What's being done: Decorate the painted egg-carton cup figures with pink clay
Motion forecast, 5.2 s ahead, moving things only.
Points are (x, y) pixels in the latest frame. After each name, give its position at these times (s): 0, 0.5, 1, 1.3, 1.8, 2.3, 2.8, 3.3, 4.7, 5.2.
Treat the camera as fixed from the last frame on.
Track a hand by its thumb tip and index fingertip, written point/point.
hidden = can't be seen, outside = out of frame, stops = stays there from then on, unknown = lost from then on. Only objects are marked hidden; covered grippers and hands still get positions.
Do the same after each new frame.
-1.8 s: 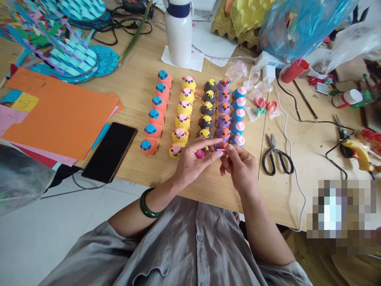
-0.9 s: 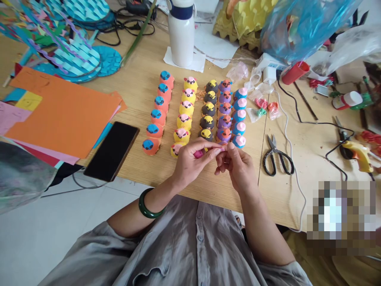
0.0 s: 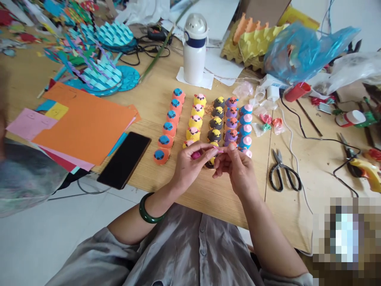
pink clay ball: (196, 155) (179, 144) (180, 145) (181, 146) (183, 148) (179, 146) (179, 149) (182, 152) (169, 140) hidden
small pink clay piece: (221, 149) (192, 129) (190, 134) (190, 137) (191, 140) (189, 141) (192, 141) (191, 143) (171, 127) (174, 82)
left hand: (218, 149)/(218, 150) (199, 134)/(200, 138) (202, 139)/(202, 142) (202, 141)/(203, 144) (202, 145)/(203, 148) (199, 139)/(198, 151) (198, 141)/(200, 148) (200, 147)/(201, 150) (186, 130)/(189, 132) (166, 86)/(171, 88)
right hand: (227, 144)/(219, 158) (204, 135)/(204, 135) (203, 140)/(200, 133) (203, 142)/(197, 139) (203, 144)/(193, 130) (205, 143)/(202, 137) (202, 142)/(204, 145) (198, 143)/(201, 146) (182, 132)/(189, 138) (185, 88)/(186, 93)

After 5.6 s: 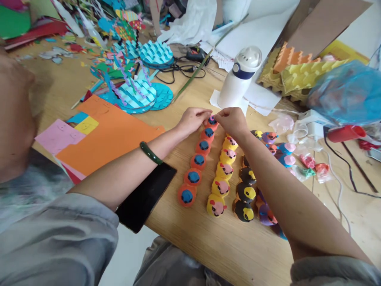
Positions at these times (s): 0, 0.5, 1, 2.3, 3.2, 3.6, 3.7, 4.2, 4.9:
small pink clay piece: (213, 118) (210, 121) (354, 224) stops
orange egg-carton strip with blue faces: (200, 157) (200, 157) (200, 157) (198, 163) (262, 219) (261, 205) (260, 195) (260, 182) (263, 226)
left hand: (210, 113)/(214, 114) (213, 118)/(215, 117) (213, 116)/(214, 118) (208, 151)/(201, 138) (271, 195)/(258, 173) (268, 185)/(256, 164) (268, 179)/(256, 161) (265, 165)/(255, 154) (268, 195)/(256, 172)
right hand: (216, 118)/(216, 121) (214, 119)/(216, 120) (218, 119)/(218, 119) (246, 220)/(241, 213) (286, 274)/(271, 242) (274, 260)/(265, 232) (276, 257)/(267, 231) (277, 254)/(269, 234) (286, 250)/(284, 228)

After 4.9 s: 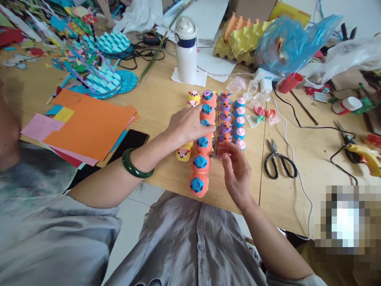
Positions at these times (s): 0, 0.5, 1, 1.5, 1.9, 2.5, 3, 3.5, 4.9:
pink clay ball: hidden hidden hidden hidden hidden (189, 131) (202, 159) (202, 169) (197, 166)
orange egg-carton strip with blue faces: (204, 141) (174, 133) (172, 131) (182, 137) (191, 138) stops
yellow egg-carton strip with pink faces: (188, 132) (188, 132) (189, 126) (195, 136) (204, 136) stops
left hand: (214, 128)/(206, 117) (183, 118)/(176, 107) (179, 122)/(177, 114) (189, 129)/(183, 120) (198, 129)/(193, 119) (195, 124)/(201, 120) (207, 154)/(213, 140) (209, 163)/(213, 153) (205, 164)/(206, 168)
right hand: (222, 154)/(221, 142) (212, 155)/(209, 148) (183, 150)/(174, 144) (190, 161)/(182, 158) (200, 160)/(190, 157) (215, 152)/(209, 146) (205, 159)/(203, 155) (206, 170)/(205, 168) (205, 170)/(203, 168)

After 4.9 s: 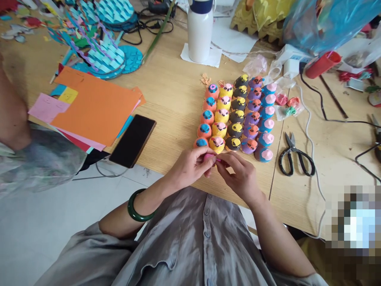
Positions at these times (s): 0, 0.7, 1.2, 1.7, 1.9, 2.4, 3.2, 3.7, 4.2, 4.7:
pink clay ball: (208, 158) (204, 164) (202, 170) (201, 168) (198, 166) (198, 163) (196, 162) (193, 161) (201, 168) (200, 167)
small pink clay piece: (218, 160) (226, 156) (226, 159) (222, 161) (223, 160) (225, 158) (229, 161) (225, 188) (236, 172) (223, 187)
left hand: (218, 157)/(218, 160) (227, 163)/(228, 156) (221, 164)/(227, 161) (224, 167)/(226, 155) (219, 161)/(225, 156) (218, 159)/(223, 151) (216, 157)/(220, 148) (212, 156)/(217, 153) (221, 165)/(226, 160) (219, 164)/(223, 162)
right hand: (217, 163)/(215, 161) (228, 153)/(224, 167) (228, 157)/(225, 166) (225, 157)/(222, 165) (227, 156)/(221, 168) (232, 152)/(225, 162) (231, 158)/(226, 166) (230, 191)/(226, 184) (238, 172)/(230, 173) (229, 192)/(224, 185)

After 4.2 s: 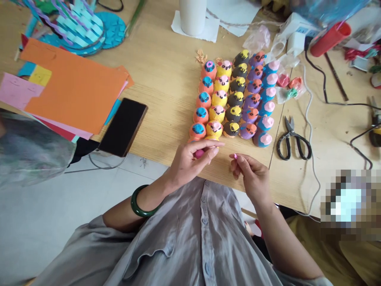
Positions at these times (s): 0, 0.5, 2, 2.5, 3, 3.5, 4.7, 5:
pink clay ball: (199, 153) (198, 152) (202, 152) (201, 147) (198, 145) (198, 148) (195, 144) (197, 144)
small pink clay piece: (235, 156) (222, 172) (237, 143) (223, 141) (226, 138) (225, 139) (221, 140) (222, 140)
left hand: (219, 149)/(225, 144) (218, 148)/(222, 146) (222, 150)/(227, 143) (228, 144)/(230, 137) (224, 140)/(224, 140) (223, 141)/(225, 144) (219, 136)/(222, 138) (220, 138)/(223, 139)
right hand: (237, 157)/(229, 158) (227, 177)/(222, 170) (243, 139)/(235, 154) (231, 134)/(226, 151) (228, 136)/(221, 150) (228, 137)/(223, 151) (227, 138)/(223, 141) (227, 140)/(224, 141)

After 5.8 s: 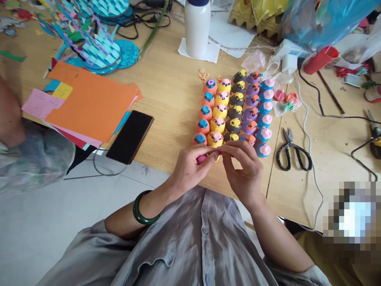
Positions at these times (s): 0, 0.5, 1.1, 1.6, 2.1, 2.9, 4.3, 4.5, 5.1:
pink clay ball: (201, 159) (202, 160) (200, 159) (199, 159) (196, 158) (195, 156) (194, 150) (192, 147) (182, 106)
small pink clay piece: (219, 151) (218, 153) (219, 152) (219, 150) (220, 151) (217, 149) (218, 147) (216, 145) (219, 96)
left hand: (223, 154)/(222, 158) (221, 154)/(218, 165) (218, 148)/(216, 166) (220, 155)/(221, 147) (219, 150)/(221, 156) (216, 146)/(215, 158) (218, 145)/(216, 151) (217, 142)/(214, 149) (197, 98)/(202, 95)
right hand: (225, 151)/(216, 148) (223, 154)/(211, 142) (222, 153)/(221, 153) (220, 150)/(221, 151) (221, 149)/(221, 153) (218, 147)/(216, 154) (218, 146)/(220, 150) (216, 145)/(216, 147) (219, 95)/(220, 100)

